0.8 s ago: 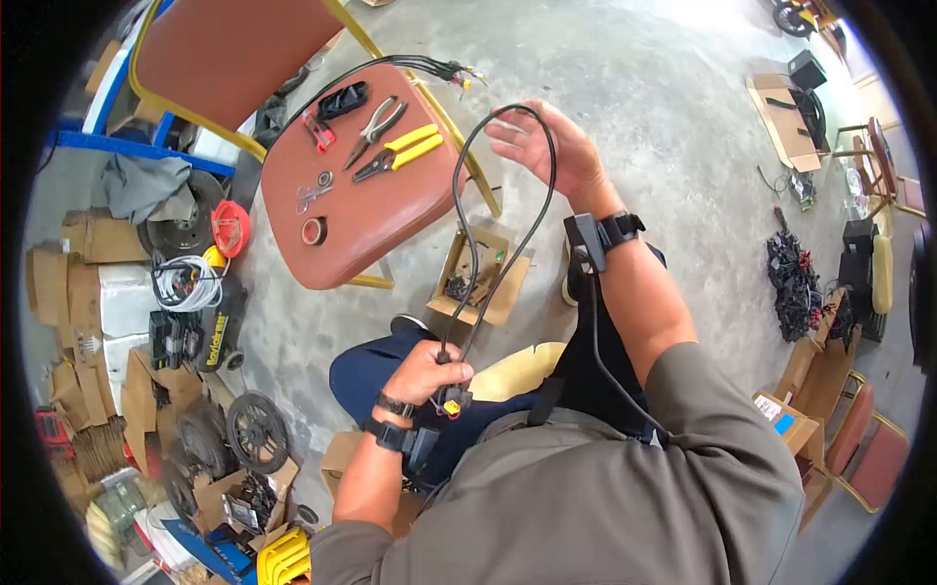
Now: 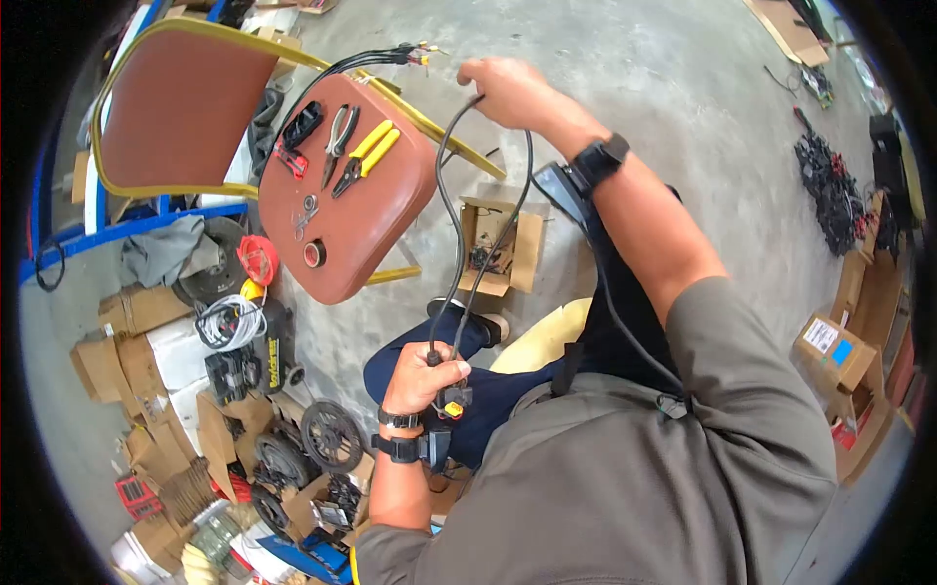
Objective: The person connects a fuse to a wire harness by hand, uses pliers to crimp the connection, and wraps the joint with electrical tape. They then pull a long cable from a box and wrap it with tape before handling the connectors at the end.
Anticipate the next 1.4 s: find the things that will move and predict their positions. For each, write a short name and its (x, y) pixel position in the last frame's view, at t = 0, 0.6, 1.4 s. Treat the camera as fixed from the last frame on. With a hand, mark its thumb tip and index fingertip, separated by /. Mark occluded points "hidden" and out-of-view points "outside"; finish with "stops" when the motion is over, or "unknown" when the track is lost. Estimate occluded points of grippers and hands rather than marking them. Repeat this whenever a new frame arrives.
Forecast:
black cable with connectors: (498, 243) (503, 243) (422, 274)
left hand: (466, 367)/(447, 376) (486, 386)/(468, 389) (390, 377)/(378, 382)
right hand: (473, 96)/(466, 80) (510, 100)/(496, 85) (464, 167)/(454, 164)

